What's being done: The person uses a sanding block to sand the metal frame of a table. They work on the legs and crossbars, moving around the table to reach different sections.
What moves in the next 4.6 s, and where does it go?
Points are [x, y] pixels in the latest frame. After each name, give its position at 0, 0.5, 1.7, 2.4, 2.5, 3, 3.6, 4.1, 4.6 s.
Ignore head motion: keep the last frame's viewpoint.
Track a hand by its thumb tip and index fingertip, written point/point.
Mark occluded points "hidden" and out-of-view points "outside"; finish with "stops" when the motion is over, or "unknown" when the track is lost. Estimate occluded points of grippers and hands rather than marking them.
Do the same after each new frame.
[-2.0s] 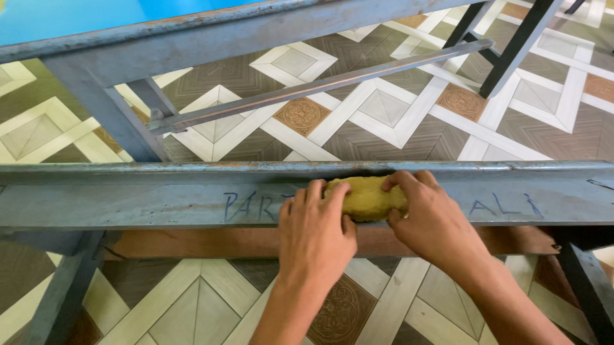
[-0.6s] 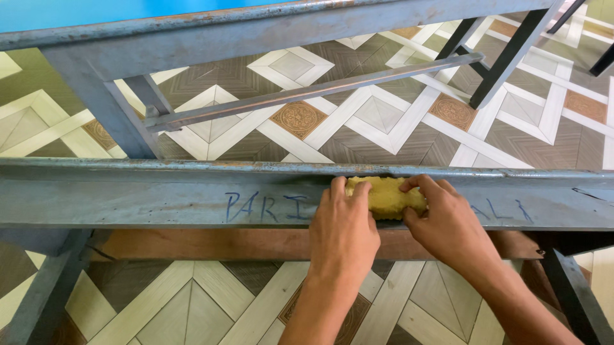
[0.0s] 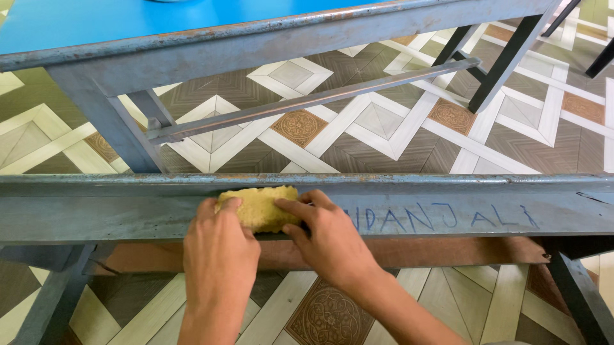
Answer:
yellow sanding sponge: [258, 208] [322, 205] [453, 204] [528, 202] [545, 202] [529, 206] [598, 199] [565, 202] outside
left hand: [239, 227]/[234, 199] [299, 220]/[298, 193] [438, 224]/[426, 197] [516, 216]/[512, 197] [524, 217]/[525, 196] [519, 220]/[511, 196] [591, 211]/[583, 197] [552, 218]/[548, 193] outside
right hand: [286, 227]/[277, 197] [346, 221]/[338, 195] [464, 224]/[470, 195] [547, 216]/[541, 198] [563, 218]/[560, 197] [540, 218]/[540, 203] outside [572, 215]/[573, 198] outside

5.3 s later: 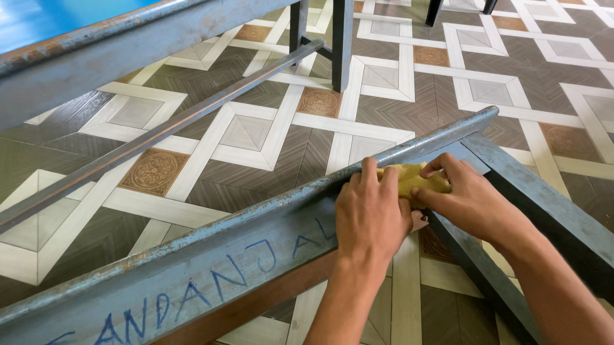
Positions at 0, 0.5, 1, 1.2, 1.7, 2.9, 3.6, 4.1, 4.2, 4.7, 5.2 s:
yellow sanding sponge: [410, 181] [460, 158] [415, 168] [396, 155] [302, 187] [355, 167] [203, 231] [220, 221] [205, 227] [71, 285] [155, 253]
left hand: [398, 200]/[389, 181] [445, 188]/[445, 169] [399, 196]/[394, 166] [385, 176]/[382, 149] [295, 206]/[286, 175] [337, 182]/[344, 164] [195, 261]/[191, 230] [213, 253]/[210, 221] [196, 259]/[196, 228] [63, 320]/[61, 272] [137, 283]/[134, 254]
right hand: [417, 193]/[432, 173] [472, 166]/[477, 145] [419, 187]/[417, 157] [404, 172]/[395, 143] [318, 200]/[306, 171] [375, 171]/[358, 153] [229, 246]/[210, 218] [255, 233]/[228, 210] [239, 239]/[215, 216] [118, 298]/[71, 270] [182, 270]/[159, 239]

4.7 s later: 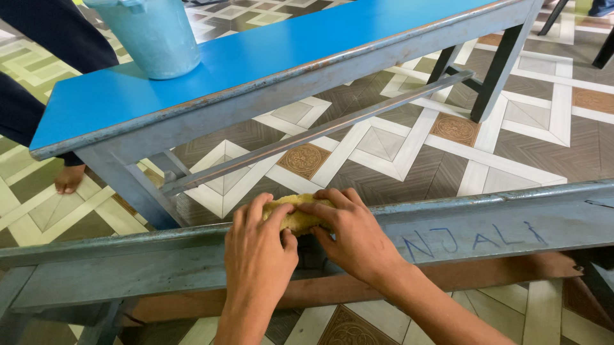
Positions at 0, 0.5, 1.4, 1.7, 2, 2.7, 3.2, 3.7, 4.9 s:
yellow sanding sponge: [295, 213] [345, 209] [277, 223] [268, 221] [339, 214] [344, 211] [433, 195] [446, 193] [510, 176]
left hand: [285, 234]/[287, 204] [331, 225]/[330, 206] [263, 243]/[256, 217] [255, 245]/[253, 215] [324, 234]/[324, 215] [325, 223]/[327, 202] [427, 219]/[427, 193] [438, 207]/[437, 186] [498, 178]/[497, 165]
right hand: [320, 231]/[300, 203] [360, 226]/[349, 200] [291, 248]/[275, 215] [293, 239]/[273, 214] [369, 233]/[350, 207] [355, 234]/[352, 202] [462, 204]/[448, 187] [476, 201]/[453, 184] [529, 167]/[518, 162]

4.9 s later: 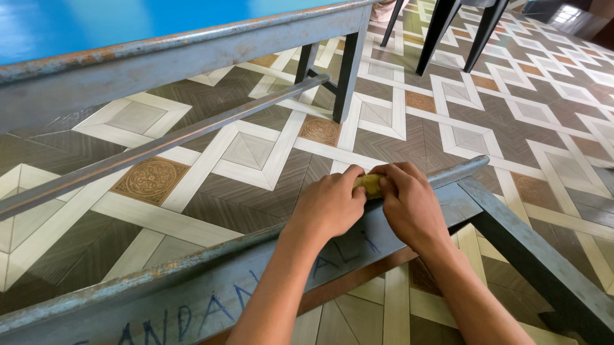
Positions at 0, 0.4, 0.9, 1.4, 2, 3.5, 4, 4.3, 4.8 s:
yellow sanding sponge: [369, 185] [334, 195] [399, 182] [442, 177] [459, 175] [450, 179] [401, 192] [364, 206] [325, 212]
left hand: [360, 189]/[359, 174] [324, 203]/[324, 185] [389, 186]/[391, 169] [430, 195]/[437, 175] [452, 195]/[451, 172] [431, 183]/[440, 165] [386, 203]/[387, 178] [347, 214]/[345, 191] [314, 220]/[307, 208]
right hand: [384, 176]/[375, 170] [352, 184]/[343, 181] [418, 172]/[405, 168] [460, 184]/[445, 173] [473, 181]/[461, 171] [463, 177]/[451, 166] [415, 189]/[404, 178] [374, 199]/[361, 189] [348, 205]/[330, 196]

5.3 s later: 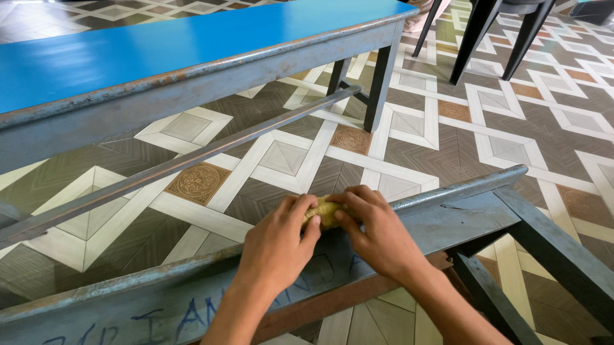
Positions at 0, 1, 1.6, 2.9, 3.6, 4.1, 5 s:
yellow sanding sponge: [323, 212] [269, 228] [291, 222] [268, 230] [91, 275] [105, 273] [34, 292]
left hand: [316, 218]/[313, 199] [256, 228]/[256, 215] [277, 224]/[277, 216] [252, 232]/[257, 230] [68, 278]/[81, 260] [86, 269]/[96, 255] [16, 307]/[15, 288]
right hand: [338, 213]/[331, 198] [283, 226]/[277, 215] [310, 213]/[301, 207] [285, 221]/[275, 213] [110, 267]/[103, 258] [123, 271]/[117, 254] [47, 303]/[24, 282]

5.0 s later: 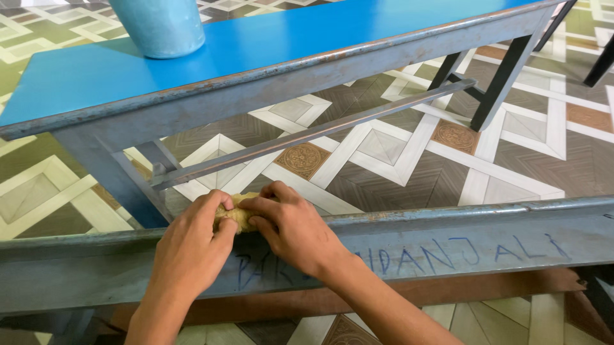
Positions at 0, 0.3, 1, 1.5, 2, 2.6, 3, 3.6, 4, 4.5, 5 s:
yellow sanding sponge: [241, 212] [252, 211] [391, 206] [330, 201] [330, 203] [394, 203] [312, 211] [312, 224] [280, 228] [193, 244] [266, 241]
left hand: [228, 220]/[225, 208] [240, 226]/[235, 213] [374, 216]/[373, 201] [313, 195]/[312, 192] [315, 193]/[315, 190] [385, 205]/[377, 197] [306, 226]/[296, 210] [304, 256]/[302, 225] [268, 259]/[267, 232] [181, 280]/[175, 255] [251, 278]/[249, 255]
right hand: [254, 221]/[241, 203] [266, 228]/[252, 208] [405, 215]/[392, 193] [350, 199]/[338, 185] [354, 201]/[339, 188] [414, 195]/[399, 191] [331, 216]/[316, 202] [335, 239]/[315, 214] [307, 248]/[283, 226] [220, 264]/[180, 253] [297, 263]/[262, 245]

